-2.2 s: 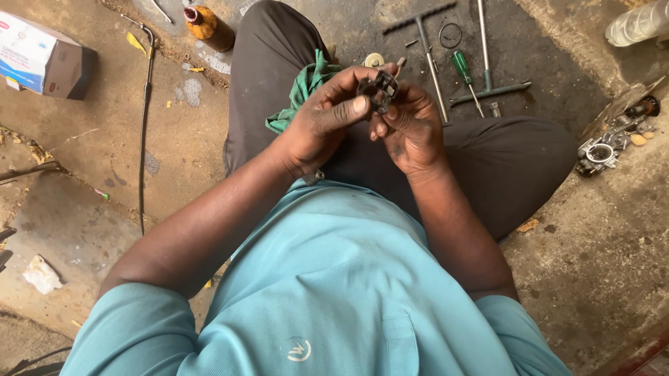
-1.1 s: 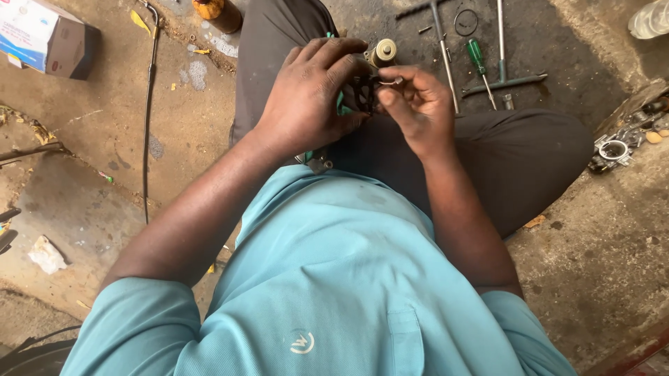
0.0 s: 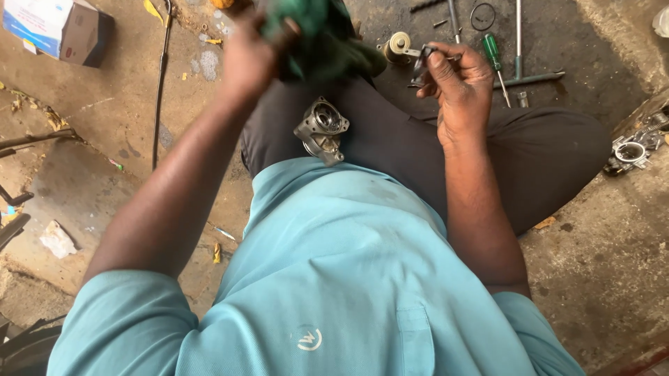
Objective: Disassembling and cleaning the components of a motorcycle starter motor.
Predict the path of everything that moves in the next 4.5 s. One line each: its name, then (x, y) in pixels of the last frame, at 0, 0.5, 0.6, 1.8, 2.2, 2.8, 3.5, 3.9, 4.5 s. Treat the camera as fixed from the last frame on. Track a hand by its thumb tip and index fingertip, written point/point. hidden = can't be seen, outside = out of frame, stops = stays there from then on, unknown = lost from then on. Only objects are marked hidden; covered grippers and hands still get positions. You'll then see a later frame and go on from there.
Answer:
black brush holder with wire: (422, 66) (424, 64) (421, 68) (341, 112) (344, 112) (341, 109) (343, 106) (343, 106) (341, 111)
green cloth rag: (319, 37) (299, 32) stops
metal starter motor end housing: (322, 129) (322, 129) (328, 123) (335, 118) stops
left hand: (298, 37)/(289, 29) (329, 109)/(296, 92) (339, 134)/(307, 109) (339, 139)/(329, 95) (340, 137)/(330, 98) (347, 118)/(327, 101) (338, 98)/(333, 100) (321, 86)/(336, 91) (339, 111)/(337, 97)
right hand: (434, 56)/(433, 51) (436, 55)/(432, 55) (434, 56)/(429, 60) (349, 103)/(356, 94) (348, 102)/(356, 95) (353, 106)/(358, 98) (355, 106)/(364, 101) (336, 132)/(347, 84) (344, 139)/(350, 93)

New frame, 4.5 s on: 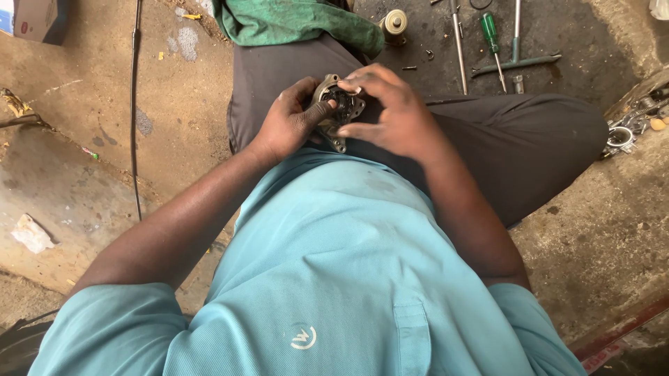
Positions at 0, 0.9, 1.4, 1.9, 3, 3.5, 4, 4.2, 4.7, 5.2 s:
black brush holder with wire: (337, 102) (354, 101) (344, 98) (341, 114) (304, 78) (299, 70) (308, 59) (313, 63) (316, 70) (315, 74)
metal starter motor end housing: (334, 109) (347, 94) (342, 101) (340, 110) (303, 80) (300, 74) (309, 67) (310, 70) (311, 77) (311, 79)
small screw: (430, 54) (430, 54) (430, 54) (430, 54) hidden hidden (372, 58) (336, 75) (332, 80) hidden
left hand: (335, 102)/(331, 88) (347, 115)/(342, 82) (339, 98)/(339, 80) (335, 108)/(337, 83) (297, 75)/(287, 61) (296, 68)/(284, 51) (306, 54)/(291, 47) (310, 58)/(294, 49) (310, 58)/(300, 50) (306, 54)/(302, 55)
right hand: (340, 132)/(347, 84) (355, 112)/(367, 53) (370, 100)/(368, 59) (362, 112)/(358, 85) (437, 61)/(431, 52) (432, 36)/(430, 34) (378, 58)/(375, 50) (339, 80)/(336, 72) (330, 87)/(330, 78) (327, 90)/(327, 82)

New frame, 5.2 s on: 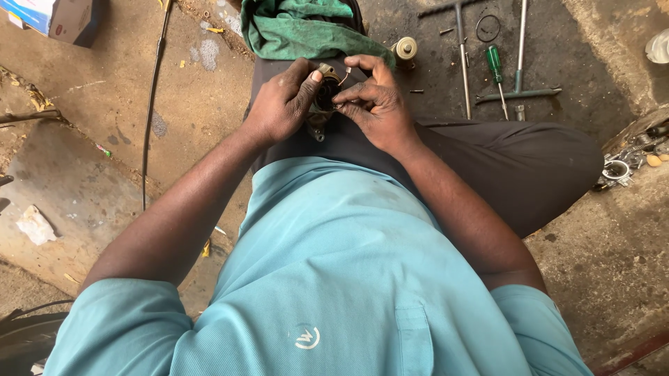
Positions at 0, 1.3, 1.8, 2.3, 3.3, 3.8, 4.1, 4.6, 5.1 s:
green-handled screwdriver: (498, 79) (498, 79) (498, 79) (498, 79) (547, 18) (417, 117) (426, 116) (411, 119) (409, 121)
left hand: (319, 74)/(315, 74) (328, 86)/(318, 77) (329, 106)/(316, 75) (326, 108)/(314, 80) (334, 112)/(327, 81) (336, 93)/(321, 70) stops
right hand: (337, 109)/(337, 101) (336, 105)/(338, 100) (339, 108)/(346, 91) (378, 89)/(398, 52) (547, 18)/(570, 8) (442, 129)/(454, 123) (454, 124)/(463, 121) (437, 129)/(446, 122) (432, 132)/(444, 126)

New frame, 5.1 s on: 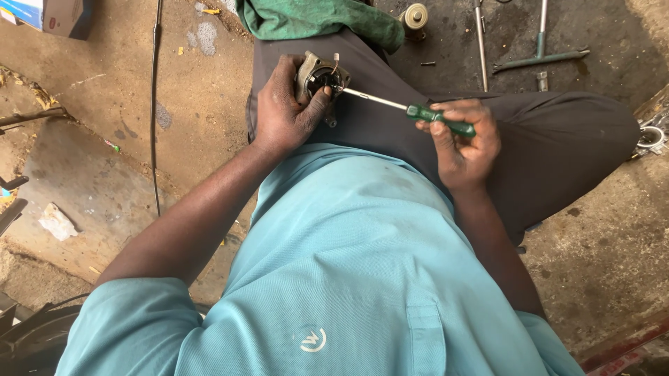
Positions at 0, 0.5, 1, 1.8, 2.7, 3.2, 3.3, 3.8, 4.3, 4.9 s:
green-handled screwdriver: (410, 110) (399, 118) (403, 105) (397, 103) (392, 104) (395, 102) (394, 104) (394, 107) (396, 103) (400, 106)
left hand: (327, 89)/(308, 65) (327, 85)/(307, 62) (329, 82)/(308, 60) stops
right hand: (435, 121)/(448, 112) (415, 138)/(437, 125) (425, 122)/(450, 113) (416, 119)/(436, 105) (415, 127)/(435, 111) (416, 120)/(441, 109) (417, 122)/(441, 106) (414, 125)/(441, 115) (411, 125)/(439, 113) (417, 124)/(439, 112)

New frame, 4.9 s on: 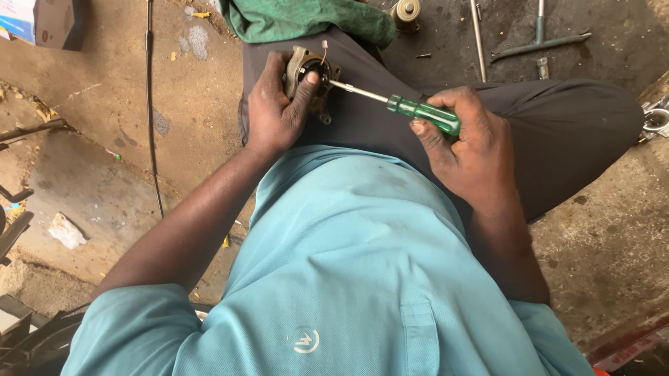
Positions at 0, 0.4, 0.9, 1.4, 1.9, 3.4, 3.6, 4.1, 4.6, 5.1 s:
black brush holder with wire: (314, 71) (305, 72) (311, 74) (310, 74) (313, 74) (313, 73) (312, 74) (315, 74) (319, 77) (331, 85)
green-handled screwdriver: (394, 103) (389, 105) (387, 97) (381, 100) (380, 101) (380, 100) (379, 104) (383, 99) (389, 115) (398, 122)
left hand: (321, 78)/(300, 62) (302, 70)/(294, 59) (306, 73)/(294, 59) (308, 73)/(294, 60) (309, 73)/(292, 58) (310, 74)/(293, 60) (311, 74)/(294, 58) (312, 74)/(295, 59) (319, 77)/(298, 58) (334, 105)/(303, 67)
right hand: (410, 121)/(432, 107) (405, 128)/(425, 112) (410, 112)/(436, 102) (402, 119)/(427, 107) (399, 124)/(429, 101) (396, 125)/(422, 111) (397, 128)/(420, 103) (395, 120)/(430, 100) (396, 135)/(416, 116) (395, 138)/(394, 115)

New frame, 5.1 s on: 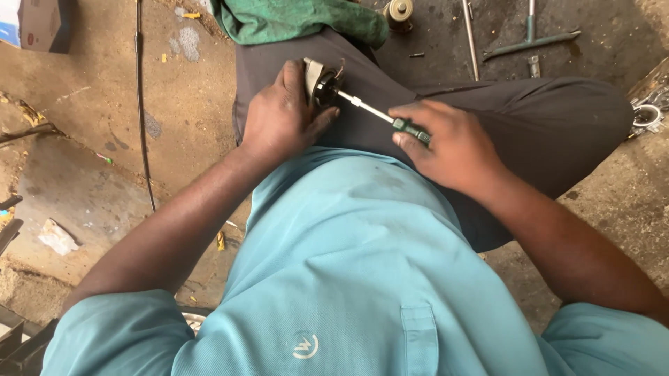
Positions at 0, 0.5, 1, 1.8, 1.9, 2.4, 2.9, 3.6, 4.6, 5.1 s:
black brush holder with wire: (327, 87) (332, 87) (332, 84) (335, 84) (333, 78) (336, 77) (336, 78) (332, 90) (358, 105) (347, 92)
metal starter motor end housing: (319, 86) (324, 84) (323, 81) (326, 79) (325, 74) (328, 73) (329, 71) (323, 86) (353, 111) (342, 102)
green-handled screwdriver: (394, 121) (391, 112) (385, 107) (389, 107) (389, 106) (386, 108) (385, 108) (380, 112) (529, 10) (504, 3)
left hand: (331, 107)/(298, 69) (328, 107)/(304, 68) (330, 106)/(308, 68) (331, 104)/(309, 64) (331, 103)/(308, 64) (330, 102)/(311, 68) (332, 101)/(313, 61) (331, 113)/(311, 71) (363, 127)/(349, 89) (343, 118)/(347, 87)
right hand: (392, 137)/(390, 114) (392, 130)/(400, 110) (396, 122)/(397, 99) (399, 128)/(402, 103) (395, 119)/(393, 101) (395, 117)/(391, 108) (399, 120)/(384, 102) (392, 131)/(384, 114) (524, 17)/(525, 12) (510, 13)/(510, 3)

